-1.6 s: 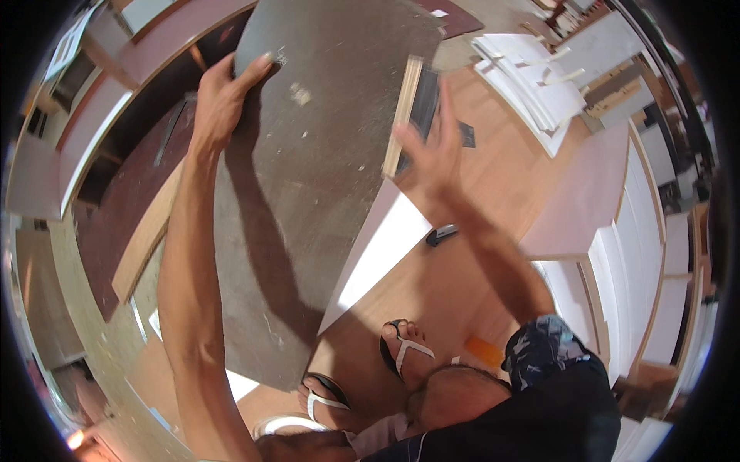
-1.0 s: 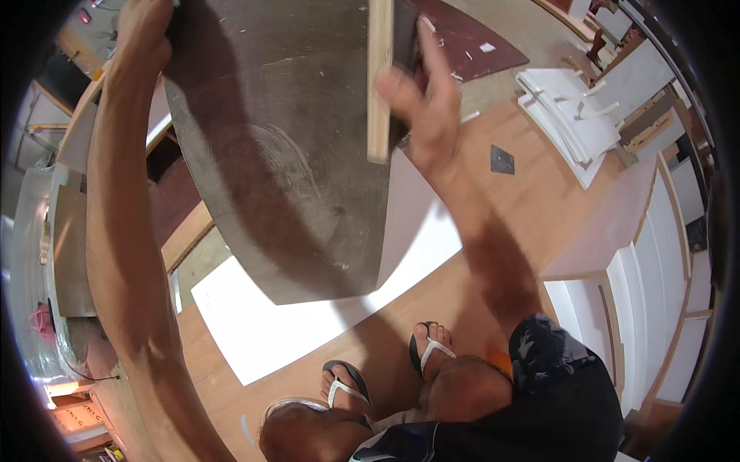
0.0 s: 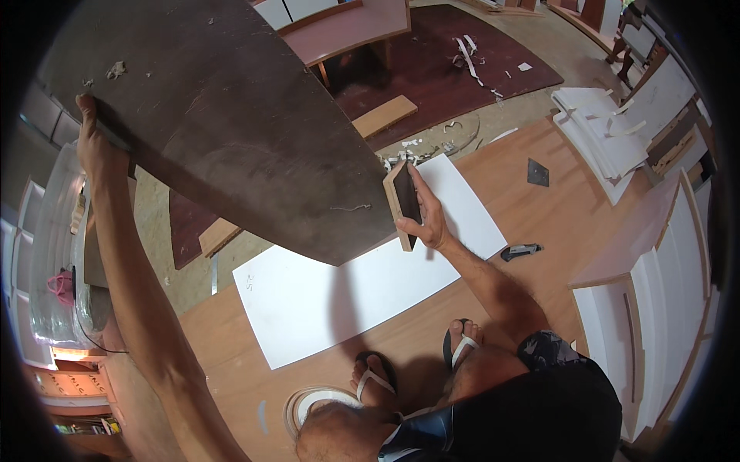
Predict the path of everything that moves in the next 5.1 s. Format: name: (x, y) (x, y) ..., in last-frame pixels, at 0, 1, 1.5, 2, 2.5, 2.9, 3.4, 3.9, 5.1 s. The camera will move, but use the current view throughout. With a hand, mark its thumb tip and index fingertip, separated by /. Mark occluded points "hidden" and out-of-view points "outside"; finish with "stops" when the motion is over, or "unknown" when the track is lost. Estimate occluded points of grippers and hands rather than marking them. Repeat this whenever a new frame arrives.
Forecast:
dark grey laminate panel: (220, 121) (234, 193) (227, 165) (217, 214) (225, 215) (285, 207) (393, 271) (410, 290) (389, 292)
wooden sanding block: (404, 204) (392, 191) (228, 73) (413, 171) (491, 185) stops
left hand: (85, 99)/(107, 91) (165, 225)/(174, 208) (190, 218)/(200, 206) (148, 268)/(152, 248) (181, 268)/(185, 245) (228, 256)/(238, 234) (381, 336)/(386, 335) (331, 285)/(317, 265) (316, 295)/(303, 282)
right hand: (400, 225)/(412, 168) (400, 205)/(390, 160) (206, 45)/(209, 54) (415, 177)/(396, 147) (467, 154)/(470, 141) (325, 140)/(334, 147) (417, 203)/(421, 204) (401, 263)/(397, 239) (449, 243)/(446, 230)

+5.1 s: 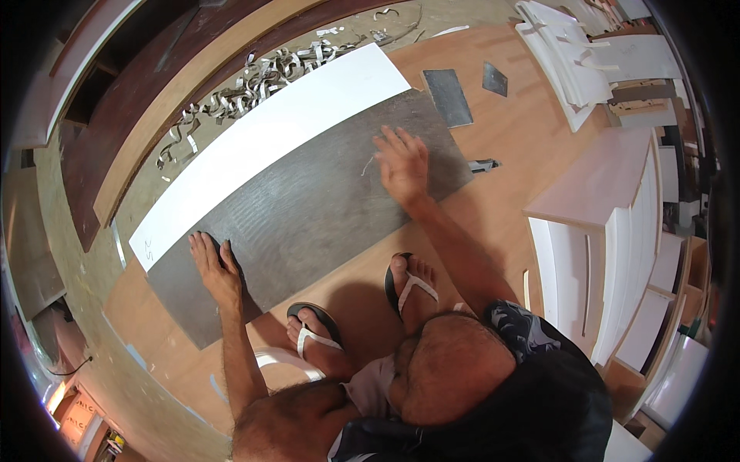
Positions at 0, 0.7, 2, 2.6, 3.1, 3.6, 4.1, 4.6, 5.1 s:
flat metal scraper: (495, 79) (495, 79) (496, 85) (431, 99) (399, 111) (424, 97) (412, 97) (417, 97) (408, 102)
utility knife: (482, 165) (472, 166) (498, 153) stops
left hand: (223, 245)/(205, 232) (197, 261)/(169, 265) (294, 234)/(260, 204) unknown
right hand: (381, 156)/(377, 140) (479, 165)/(472, 148) (492, 97)/(510, 76) (429, 108)/(439, 98) (403, 124)/(412, 111) (425, 108)/(436, 100) (416, 108)/(424, 97) (417, 110)/(422, 99) (415, 104)/(416, 94)

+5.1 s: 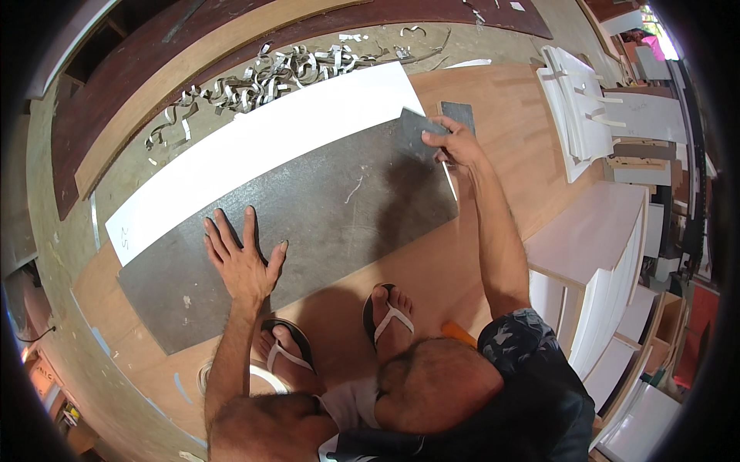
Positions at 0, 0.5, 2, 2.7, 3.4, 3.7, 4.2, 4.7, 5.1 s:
flat metal scraper: (421, 133) (430, 131) (392, 138) (342, 234) (337, 204) (449, 113) (317, 170) (317, 152) (331, 153)
right hand: (426, 134)/(429, 123) (426, 125)/(438, 114) (394, 141)/(401, 120) (350, 219)/(342, 198) (345, 208)/(338, 173) (454, 111)/(475, 92) (322, 166)/(340, 139) (318, 151)/(337, 126) (331, 155)/(351, 128)

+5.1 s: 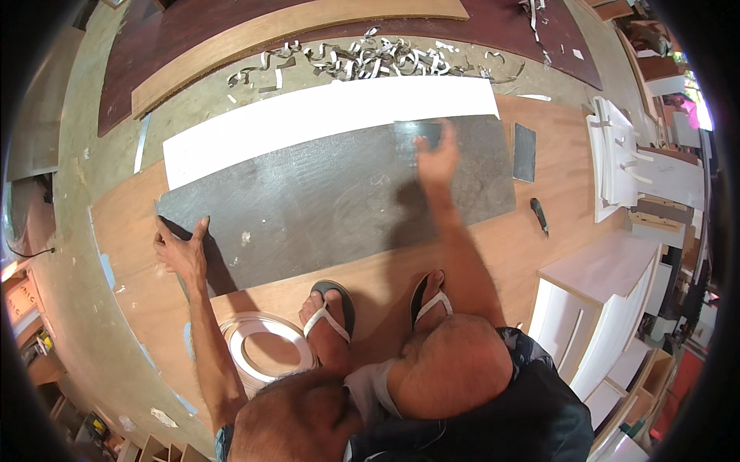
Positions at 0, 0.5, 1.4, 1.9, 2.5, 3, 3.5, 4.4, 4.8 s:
dark grey laminate panel: (341, 199) (356, 199) (365, 197) (363, 197) (367, 193) (364, 186) (367, 191) (365, 198) (371, 193)
flat metal scraper: (417, 140) (337, 159) (366, 151) (358, 147) (241, 209) (219, 204) (214, 194) (397, 145) (230, 189)
left hand: (204, 221)/(159, 216) (234, 214)/(179, 209) (239, 228)/(191, 222) (221, 238)/(197, 223) (207, 237)/(201, 222) (208, 236)/(203, 220) (205, 236)/(195, 221) (205, 231)/(201, 219) (203, 233)/(206, 221)
right hand: (417, 142)/(440, 123) (350, 162)/(366, 132) (373, 152)/(394, 124) (337, 155)/(360, 127) (255, 191)/(260, 154) (226, 190)/(230, 152) (223, 189)/(218, 151) (393, 147)/(414, 133) (228, 193)/(237, 164)

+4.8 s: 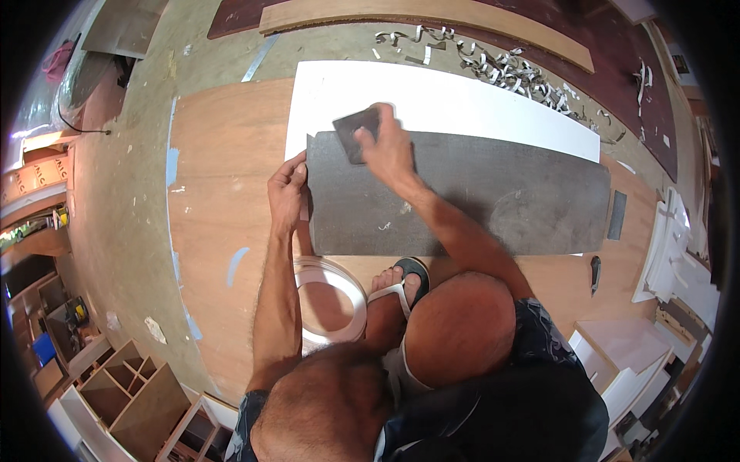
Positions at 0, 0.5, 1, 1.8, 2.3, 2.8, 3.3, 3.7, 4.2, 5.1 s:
dark grey laminate panel: (462, 194) (479, 191) (464, 196) (463, 192) (462, 192) (468, 198) (462, 195) (463, 192) (462, 192) (496, 192)
flat metal scraper: (356, 134) (395, 148) (603, 181) (340, 171) (327, 150) (504, 150) (467, 158) (390, 211) (444, 161) (361, 168)
left hand: (302, 166)/(308, 156) (299, 168)/(296, 158) (296, 166)/(298, 157) (299, 162)/(305, 158) (297, 163)/(307, 159) (304, 162)/(307, 161) (304, 162)/(305, 162) (300, 164)/(295, 161) (300, 205)/(289, 203) (314, 213)/(307, 213)
right hand: (354, 136)/(371, 114) (392, 158)/(398, 138) (604, 178)/(619, 176) (357, 163)/(367, 137) (333, 158)/(344, 131) (494, 147)/(509, 130) (445, 161)/(457, 134) (399, 213)/(399, 177) (440, 154)/(458, 134) (347, 178)/(352, 127)

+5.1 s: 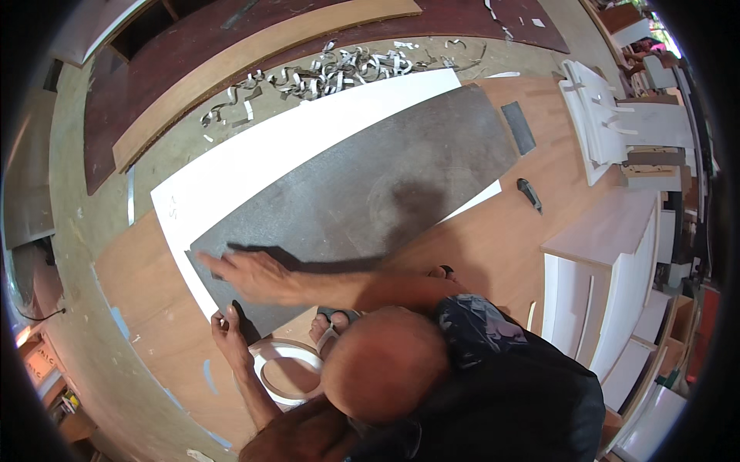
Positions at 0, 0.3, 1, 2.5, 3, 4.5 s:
dark grey laminate panel: (358, 202) (350, 204) (360, 207) (341, 200) (352, 219) (392, 190)
flat metal scraper: (227, 263) (238, 266) (391, 141) (523, 159) stops
left hand: (234, 307)/(232, 308) (236, 305)/(238, 310) (232, 302)/(234, 301) (168, 296)/(178, 302) (189, 304)/(190, 310) (367, 198)/(351, 159)
right hand: (232, 271)/(206, 231) (251, 278)/(228, 264) (388, 169)/(379, 138) (490, 141)/(498, 146) (503, 154)/(506, 157) (501, 281)/(504, 257)

